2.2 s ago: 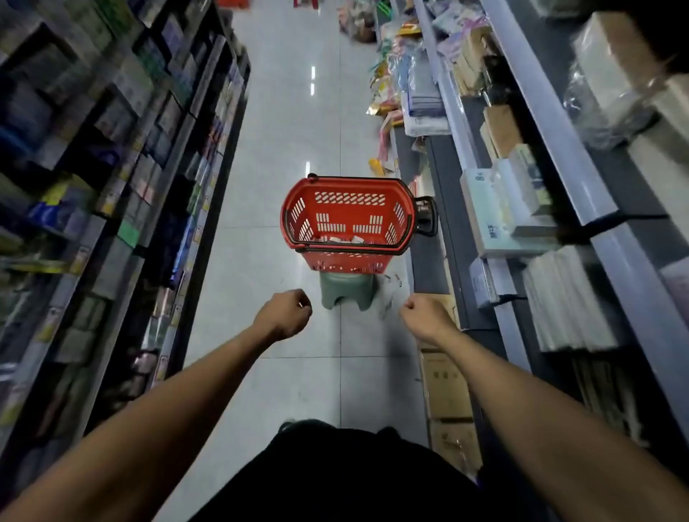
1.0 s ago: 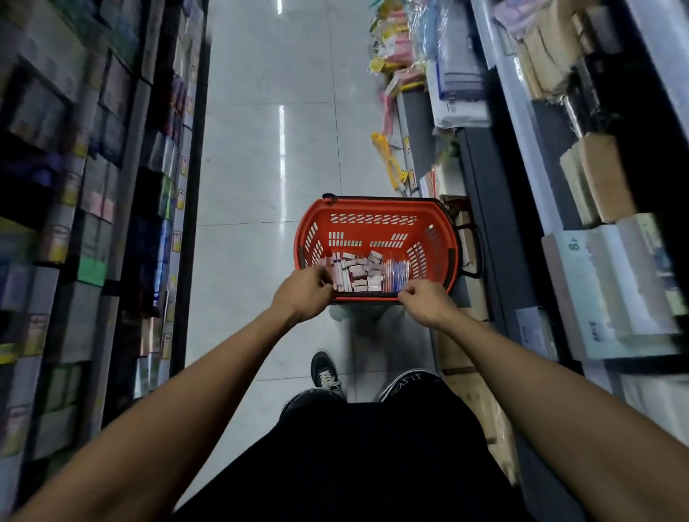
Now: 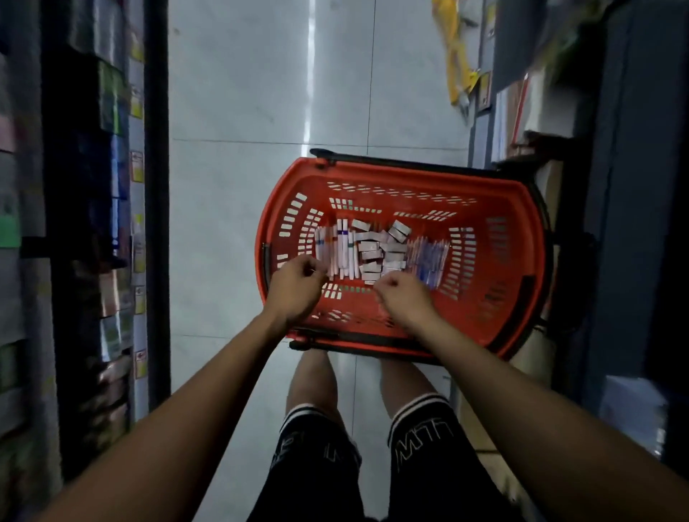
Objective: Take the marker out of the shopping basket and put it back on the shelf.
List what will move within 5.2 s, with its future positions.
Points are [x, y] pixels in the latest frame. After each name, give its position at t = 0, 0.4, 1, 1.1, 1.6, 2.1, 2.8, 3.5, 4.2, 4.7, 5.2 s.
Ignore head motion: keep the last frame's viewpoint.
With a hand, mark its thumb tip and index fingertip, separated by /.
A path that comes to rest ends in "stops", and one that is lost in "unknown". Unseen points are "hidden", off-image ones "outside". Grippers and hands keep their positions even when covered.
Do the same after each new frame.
white marker with dark blue band: hidden [345, 234] [345, 234] [345, 234] [345, 234] [345, 234] [331, 232] [331, 231] [330, 233] stops
white marker with yellow band: hidden [353, 246] [353, 246] [353, 245] [336, 247] [319, 239] [324, 232] [325, 231] hidden hidden hidden
white marker with green band: hidden hidden hidden hidden [350, 241] [350, 241] [350, 241] [353, 244] [336, 232] [324, 234] [322, 233]
left hand: [321, 261]/[325, 272] [329, 259]/[336, 260] [326, 252]/[333, 255] [328, 252]/[335, 256] [340, 243]/[345, 250] [324, 240]/[332, 248] [334, 237]/[330, 241] [340, 243]/[336, 239] [342, 229]/[346, 240] [336, 235]/[340, 250] [341, 242]/[340, 253]
right hand: [379, 284]/[375, 294] [352, 265]/[355, 260] [359, 262]/[356, 263] [357, 260]/[356, 262] [338, 274]/[336, 268] [346, 254]/[356, 260] [351, 264]/[346, 269] [347, 256]/[354, 266] [353, 255]/[352, 260] stops

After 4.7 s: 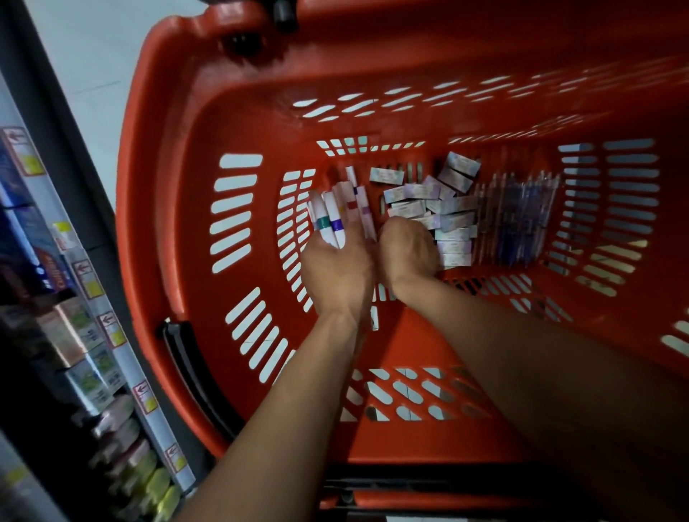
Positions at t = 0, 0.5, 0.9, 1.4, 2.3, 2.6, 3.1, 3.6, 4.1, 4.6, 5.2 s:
white marker with red band: [351, 206] [351, 206] [351, 206] hidden hidden hidden [415, 252] hidden hidden hidden hidden
white marker with pink-purple band: [365, 213] [339, 223] [322, 224] [316, 223] hidden hidden hidden hidden hidden hidden hidden
white marker with green band: [322, 221] [318, 219] [307, 220] [304, 219] [319, 220] [319, 219] [319, 241] hidden hidden hidden hidden
white marker with dark blue band: [353, 183] [353, 183] [367, 196] [344, 201] [329, 222] [330, 223] [341, 297] hidden hidden hidden hidden
left hand: [348, 213]/[361, 244] [359, 225]/[362, 248] [337, 211]/[345, 236] [362, 206]/[347, 225] [363, 212]/[356, 239] [361, 217]/[357, 240] [386, 242]/[386, 259] unknown
right hand: [373, 235]/[384, 243] [386, 251]/[380, 261] [382, 221]/[384, 226] [363, 253]/[371, 260] [387, 222]/[388, 232] [372, 229]/[382, 240] [411, 278]/[422, 290] unknown

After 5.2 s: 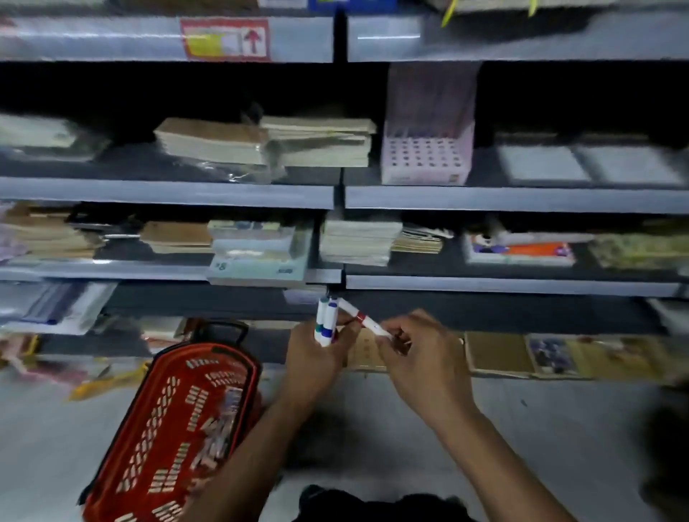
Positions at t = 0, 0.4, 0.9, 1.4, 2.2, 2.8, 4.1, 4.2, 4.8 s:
white marker with red band: [366, 321] [596, 348] [634, 303] [576, 186] [530, 128] [514, 138] [569, 116] stops
white marker with dark blue band: hidden hidden hidden hidden hidden hidden [597, 124] [594, 120] [557, 118]
white marker with green band: [321, 321] [527, 326] [561, 292] [540, 189] [547, 181] [543, 187] [538, 169] [539, 174] [515, 170]
white marker with dark blue band: [329, 324] [536, 331] [570, 296] [547, 196] [554, 187] [550, 193] [530, 171] [527, 174] [522, 174]
left hand: [350, 326]/[346, 343] [556, 339]/[567, 353] [582, 302]/[592, 319] [557, 193]/[547, 202] [559, 188]/[554, 186] [556, 194]/[543, 181] [545, 143]/[556, 136] [543, 142]/[553, 143] [532, 171]/[528, 188]
right hand: [382, 340]/[379, 330] [599, 374]/[597, 361] [638, 327]/[634, 314] [586, 202]/[583, 192] [549, 132]/[540, 123] [544, 136]/[527, 135] [553, 166]/[548, 170] [556, 162]/[555, 164] [550, 134]/[543, 129]

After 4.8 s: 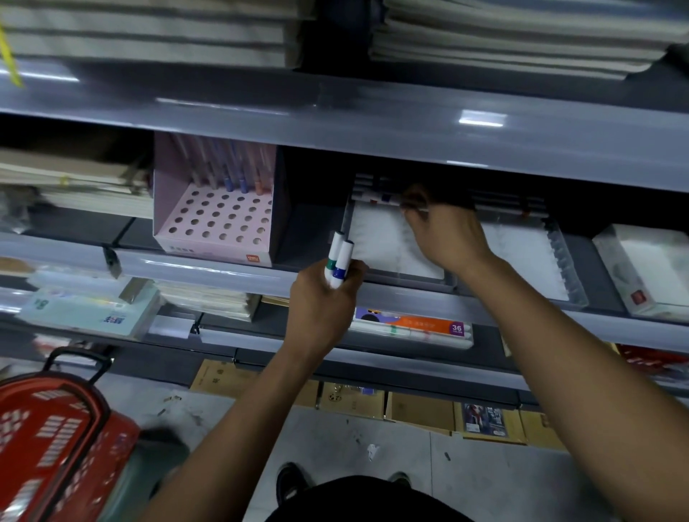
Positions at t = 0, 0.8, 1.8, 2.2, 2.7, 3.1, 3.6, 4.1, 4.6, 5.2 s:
white marker with dark blue band: [385, 198] [374, 204] [389, 219] stops
white marker with yellow band: hidden hidden [343, 272] [351, 270] [385, 214] [379, 214] [372, 217] [391, 224] stops
white marker with pink-purple band: hidden hidden hidden hidden hidden hidden hidden [343, 305] [349, 290] [386, 242]
white marker with green band: [334, 258] [334, 258] [315, 266] [320, 264] [327, 262] [327, 262] [325, 257] [309, 267] [317, 265] [329, 255]
white marker with dark blue band: [342, 265] [341, 266] [304, 273] [312, 272] [331, 270] [332, 271] [327, 268] [302, 277] [310, 277] [326, 270]
left hand: [359, 261]/[345, 286] [359, 265]/[348, 285] [346, 249]/[370, 237] [342, 250]/[370, 240] [348, 263]/[349, 276] [349, 266]/[353, 276] [344, 269]/[351, 276] [332, 244]/[365, 227] [339, 246]/[369, 229] [342, 270]/[358, 271]
right hand: [407, 206]/[407, 195] [405, 207]/[399, 217] [369, 283]/[370, 277] [359, 287]/[359, 278] [402, 215]/[397, 207] [394, 210]/[396, 201] [399, 218]/[382, 213] [384, 254]/[378, 254] [354, 289]/[347, 273] [392, 245]/[393, 235]

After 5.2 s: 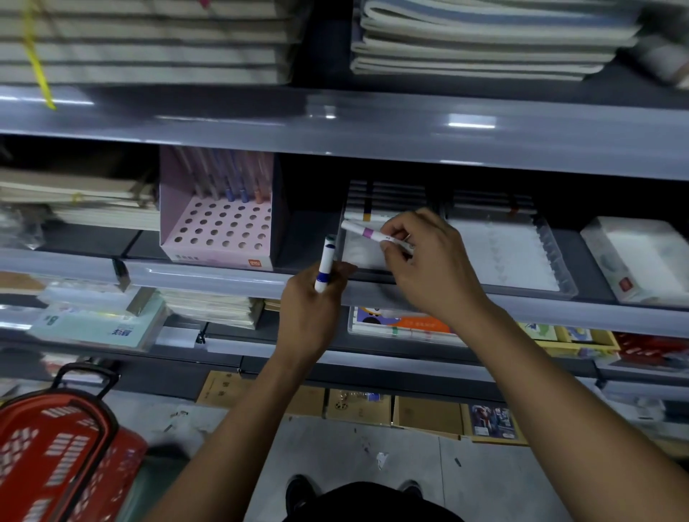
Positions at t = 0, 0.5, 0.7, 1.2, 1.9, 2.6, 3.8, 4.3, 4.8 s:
white marker with pink-purple band: [376, 236] [367, 222] [362, 223] [362, 226] [375, 231] stops
white marker with green band: [326, 256] [328, 246] [329, 245] [327, 244] [329, 268] [366, 238] stops
white marker with dark blue band: [324, 270] [325, 272] [325, 272] [324, 271] [307, 285] [318, 272] [318, 273] [308, 270] [322, 261]
left hand: [339, 270]/[355, 269] [338, 268]/[350, 266] [338, 269]/[351, 266] [340, 271]/[351, 270] [318, 246]/[356, 234] [332, 280]/[344, 267] [329, 281]/[342, 271] [312, 247]/[315, 263] [311, 254]/[342, 243]
right hand: [386, 243]/[386, 234] [382, 219]/[375, 213] [381, 220]/[376, 217] [390, 229]/[382, 226] [360, 263]/[359, 262] [377, 243]/[388, 244] [384, 234]/[381, 228] [384, 258]/[380, 251] [352, 270]/[350, 264]

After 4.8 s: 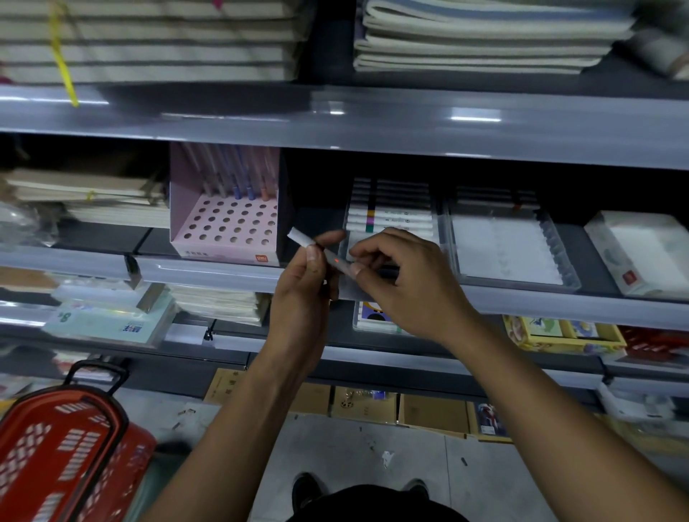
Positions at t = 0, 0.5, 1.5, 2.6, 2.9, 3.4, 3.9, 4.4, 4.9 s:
white marker with dark blue band: [327, 255] [365, 230] [366, 234] [397, 245] [397, 245] hidden hidden hidden hidden
left hand: [316, 248]/[346, 238] [334, 267]/[347, 257] [333, 277]/[347, 262] [272, 385]/[277, 364] [175, 478]/[175, 454] outside outside outside outside
right hand: [356, 263]/[354, 258] [380, 243]/[377, 228] [394, 239]/[386, 232] [338, 355]/[331, 348] [271, 423]/[266, 414] outside outside outside [31, 518]/[37, 521]

